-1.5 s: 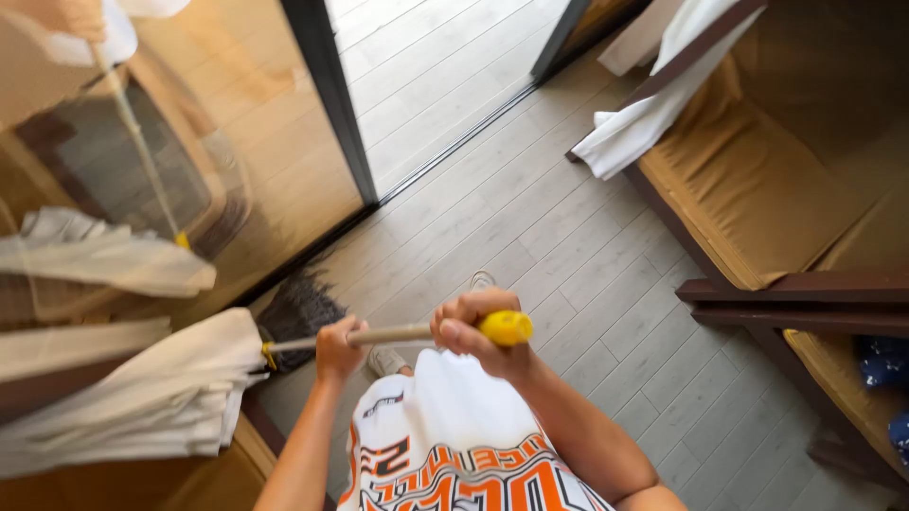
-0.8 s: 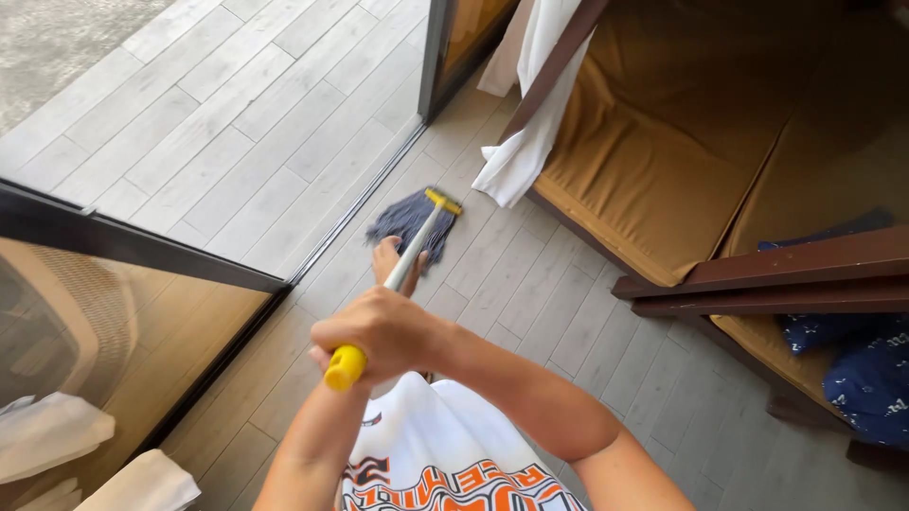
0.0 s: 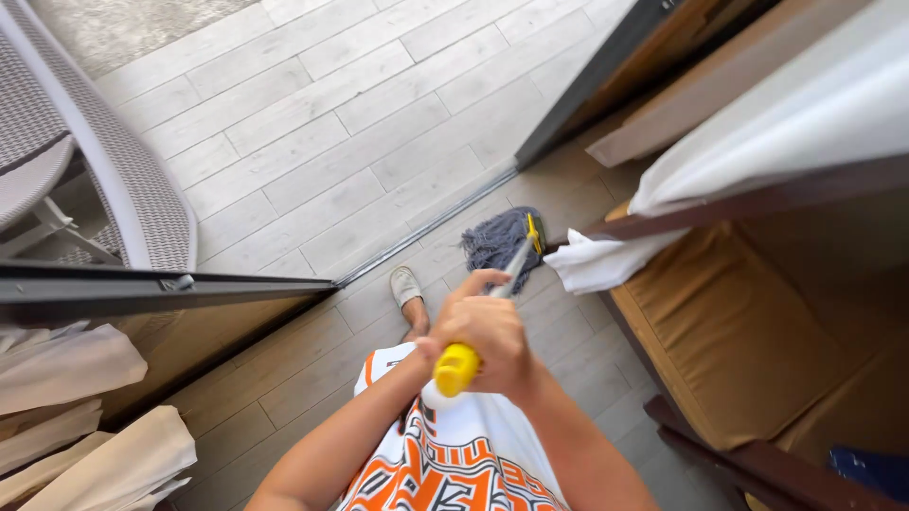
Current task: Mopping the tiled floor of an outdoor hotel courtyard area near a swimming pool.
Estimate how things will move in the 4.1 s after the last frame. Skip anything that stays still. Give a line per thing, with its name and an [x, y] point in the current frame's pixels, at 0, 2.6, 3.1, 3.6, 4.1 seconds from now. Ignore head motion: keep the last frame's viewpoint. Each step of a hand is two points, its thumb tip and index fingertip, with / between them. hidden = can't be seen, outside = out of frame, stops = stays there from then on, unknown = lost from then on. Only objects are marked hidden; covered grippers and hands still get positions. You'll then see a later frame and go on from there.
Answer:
string mop with grey and yellow handle: [517, 263] outside outside outside outside
right hand: [427, 361]/[432, 353] outside outside outside outside

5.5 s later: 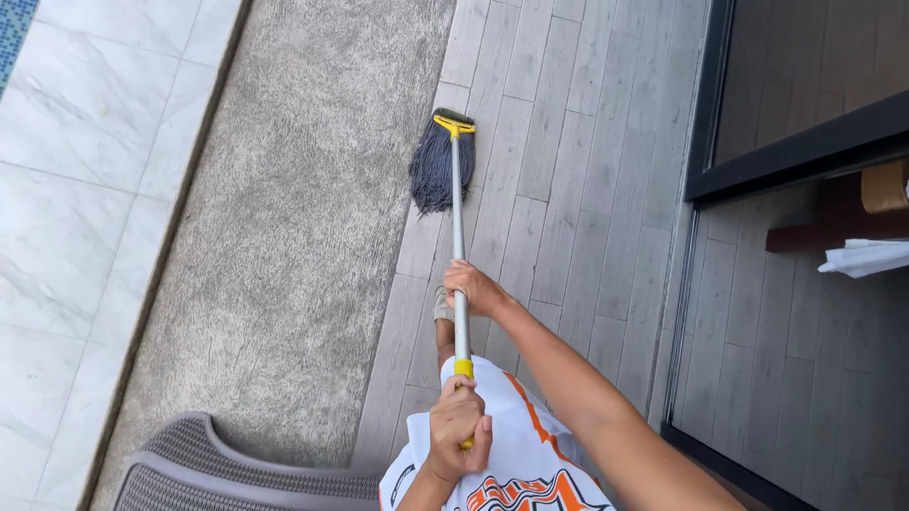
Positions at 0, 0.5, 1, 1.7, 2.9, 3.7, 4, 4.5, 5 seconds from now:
string mop with grey and yellow handle: [457, 220] [480, 67] outside outside outside outside outside outside outside
left hand: [488, 417]/[480, 438] [496, 203]/[490, 223] [471, 3]/[465, 32] outside outside outside outside outside outside
right hand: [448, 298]/[455, 299] [449, 179]/[462, 174] [442, 35]/[456, 34] outside outside outside outside outside outside

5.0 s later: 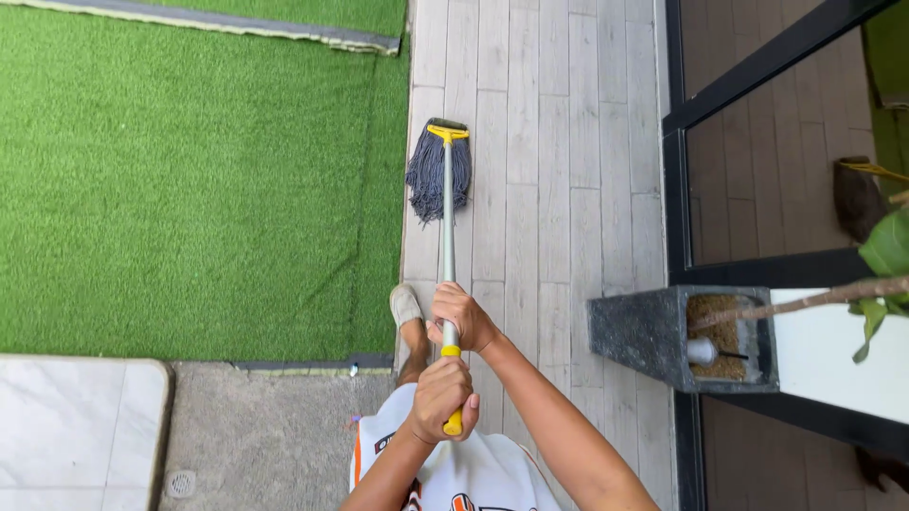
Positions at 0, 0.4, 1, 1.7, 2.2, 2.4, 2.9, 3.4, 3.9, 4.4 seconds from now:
string mop with grey and yellow handle: [449, 227] [433, 61] outside outside outside outside outside outside outside outside
left hand: [478, 390]/[469, 401] [458, 190]/[449, 197] outside outside outside outside outside outside outside outside
right hand: [430, 322]/[443, 322] [418, 171]/[432, 171] outside outside outside outside outside outside outside outside

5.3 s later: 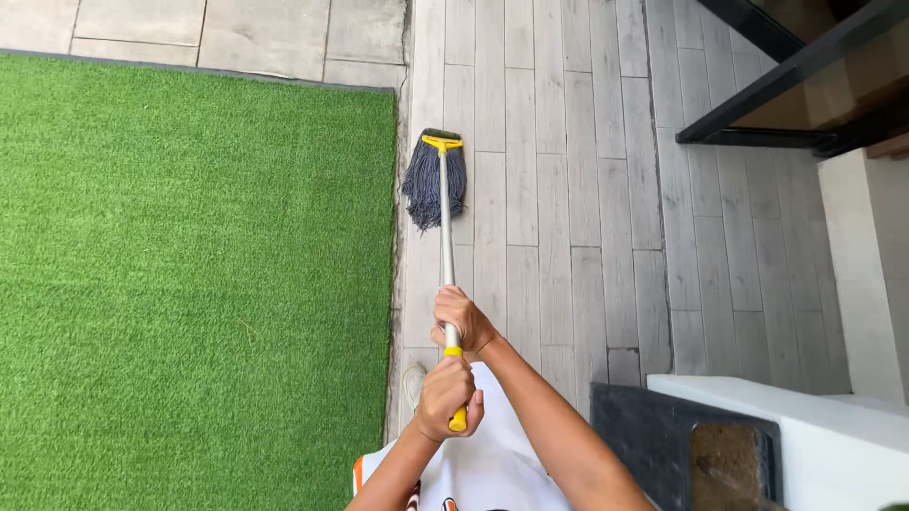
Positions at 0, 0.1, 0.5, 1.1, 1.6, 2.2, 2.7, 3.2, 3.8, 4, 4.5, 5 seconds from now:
string mop with grey and yellow handle: [446, 234] [450, 190] [476, 7] outside outside outside outside outside outside outside outside outside
left hand: [479, 389]/[473, 400] [482, 335]/[476, 344] [503, 104]/[500, 105] outside outside outside outside outside outside outside outside outside
right hand: [435, 325]/[445, 327] [438, 284]/[449, 285] [456, 110]/[467, 107] outside outside outside outside outside outside outside outside outside

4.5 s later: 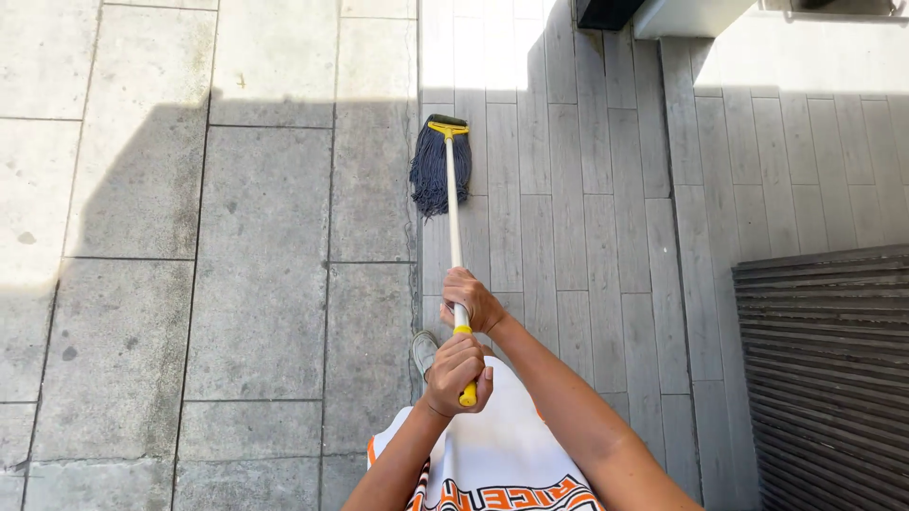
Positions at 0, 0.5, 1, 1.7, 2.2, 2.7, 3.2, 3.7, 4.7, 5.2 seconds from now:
string mop with grey and yellow handle: [453, 217] [450, 35] outside outside outside outside outside outside [575, 53] [622, 138]
left hand: [490, 365]/[477, 378] [474, 128]/[465, 152] outside outside outside outside outside outside outside/[552, 22] [591, 29]/[608, 25]
right hand: [438, 305]/[454, 307] [433, 141]/[448, 143] outside outside outside outside outside outside outside outside/[615, 12]

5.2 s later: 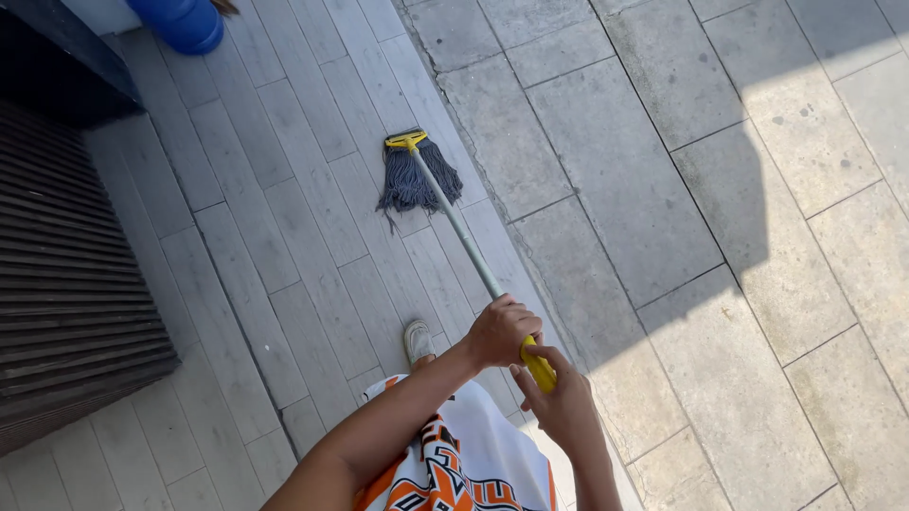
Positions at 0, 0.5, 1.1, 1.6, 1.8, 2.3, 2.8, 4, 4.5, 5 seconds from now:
string mop with grey and yellow handle: [457, 223] [433, 94] outside outside outside outside outside outside outside outside
left hand: [537, 332]/[524, 341] [512, 186]/[509, 177] outside outside outside outside outside outside outside outside
right hand: [514, 378]/[526, 355] [502, 204]/[501, 201] outside outside outside outside outside outside outside outside

